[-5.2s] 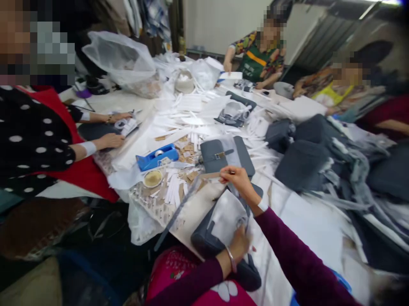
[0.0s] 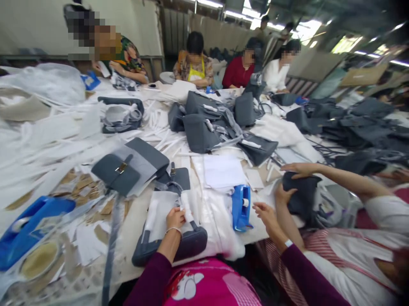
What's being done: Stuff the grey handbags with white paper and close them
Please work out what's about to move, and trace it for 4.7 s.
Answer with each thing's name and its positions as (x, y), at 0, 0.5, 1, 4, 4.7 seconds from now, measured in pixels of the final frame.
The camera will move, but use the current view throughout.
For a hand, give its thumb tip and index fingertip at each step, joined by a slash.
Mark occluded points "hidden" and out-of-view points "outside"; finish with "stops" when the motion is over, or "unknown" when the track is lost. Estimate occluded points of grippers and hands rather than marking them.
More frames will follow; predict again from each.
right hand: (255, 206)/(254, 205) (254, 220)/(256, 217) (249, 243)/(250, 249) (191, 212)/(189, 210) (194, 205)/(191, 199)

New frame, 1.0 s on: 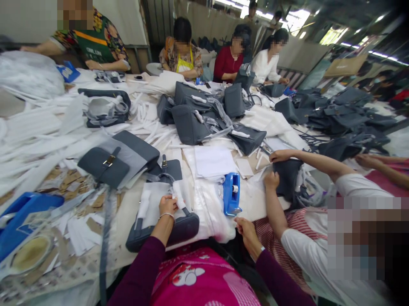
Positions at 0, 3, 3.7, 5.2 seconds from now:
grey shoulder strap in plastic sleeve: (107, 238) (107, 238) (107, 238) (99, 210)
right hand: (237, 225)/(238, 230) (183, 200)/(181, 199) (186, 194)/(183, 188) (140, 187)/(142, 180)

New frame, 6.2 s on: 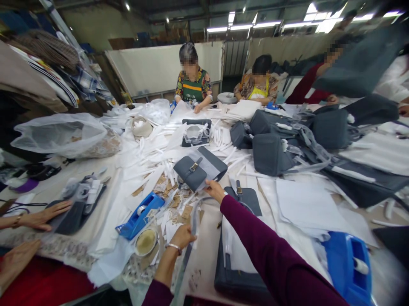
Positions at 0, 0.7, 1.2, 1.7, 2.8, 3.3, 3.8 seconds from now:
grey shoulder strap in plastic sleeve: hidden (191, 235) (236, 269) (248, 278) (239, 273) (238, 273) (229, 275)
right hand: (206, 181)/(208, 179) (222, 262)/(216, 253) (246, 252)/(237, 257) (246, 254)/(245, 249) (240, 221)/(238, 218) (237, 226)/(239, 222) (244, 215)/(242, 215)

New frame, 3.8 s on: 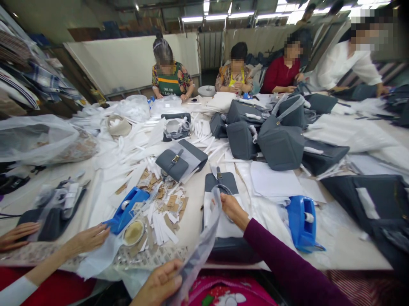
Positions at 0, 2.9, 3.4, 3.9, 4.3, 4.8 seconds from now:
grey shoulder strap in plastic sleeve: (204, 242) (107, 194) (154, 205) (189, 223) (204, 201) (197, 202)
right hand: (219, 195)/(217, 194) (195, 195)/(188, 190) (207, 173)/(199, 170) (218, 172)/(207, 166) (215, 178)/(203, 174) (222, 171)/(214, 163)

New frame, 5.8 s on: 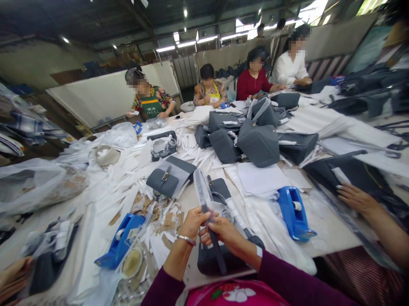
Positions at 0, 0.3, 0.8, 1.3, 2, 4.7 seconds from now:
grey shoulder strap in plastic sleeve: (206, 208) (196, 201) (200, 200) (203, 206) (203, 202) (207, 213)
left hand: (212, 213)/(212, 211) (203, 205)/(201, 203) (207, 215)/(206, 210) (207, 222)/(208, 214) (215, 225)/(214, 214) (208, 212)/(214, 214)
right hand: (207, 224)/(203, 228) (218, 230)/(215, 242) (216, 223)/(207, 218) (215, 222)/(207, 222) (209, 222)/(213, 229) (213, 235)/(211, 226)

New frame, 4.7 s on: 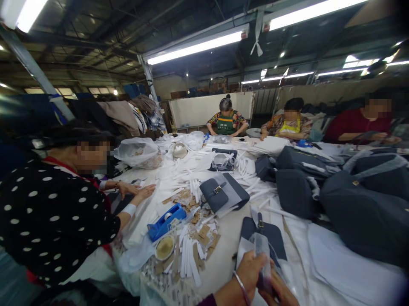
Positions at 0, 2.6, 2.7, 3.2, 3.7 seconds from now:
grey shoulder strap in plastic sleeve: (262, 255) (261, 250) (259, 252) (259, 263) (256, 248)
small white foam wrapping strip: hidden (247, 246) (244, 254) (253, 264) (255, 263)
left hand: (268, 255)/(272, 263) (253, 254)/(249, 241) (246, 266)/(241, 253) (257, 257)/(254, 260) (258, 257)/(254, 261)
right hand: (262, 287)/(260, 274) (258, 260)/(258, 261) (256, 260)/(256, 261) (254, 267)/(254, 269) (259, 253)/(260, 259)

